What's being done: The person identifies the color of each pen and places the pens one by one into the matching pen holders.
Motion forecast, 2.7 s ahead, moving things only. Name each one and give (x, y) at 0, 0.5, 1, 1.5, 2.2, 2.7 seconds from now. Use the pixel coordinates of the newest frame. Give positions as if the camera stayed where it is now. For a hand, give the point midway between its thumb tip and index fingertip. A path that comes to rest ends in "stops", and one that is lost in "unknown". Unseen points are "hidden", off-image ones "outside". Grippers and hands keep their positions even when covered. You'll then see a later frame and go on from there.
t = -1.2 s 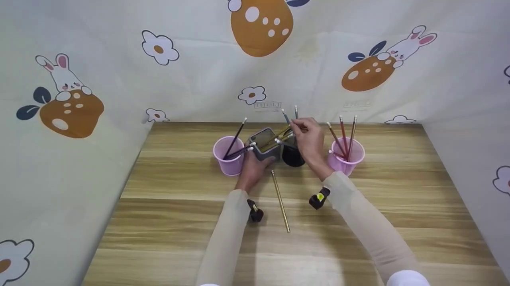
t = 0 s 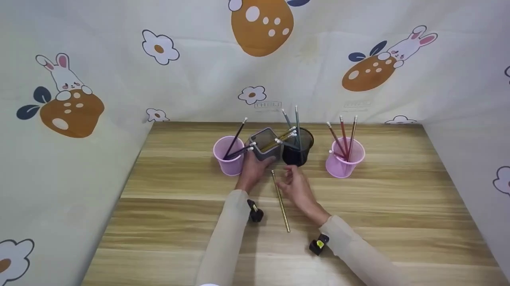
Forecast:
yellow pencil with white tip: (280, 202) (285, 204) (286, 197) (291, 181) (288, 145) (288, 126)
right hand: (276, 178) (279, 188) (280, 180) (289, 161) (299, 128) (304, 113)

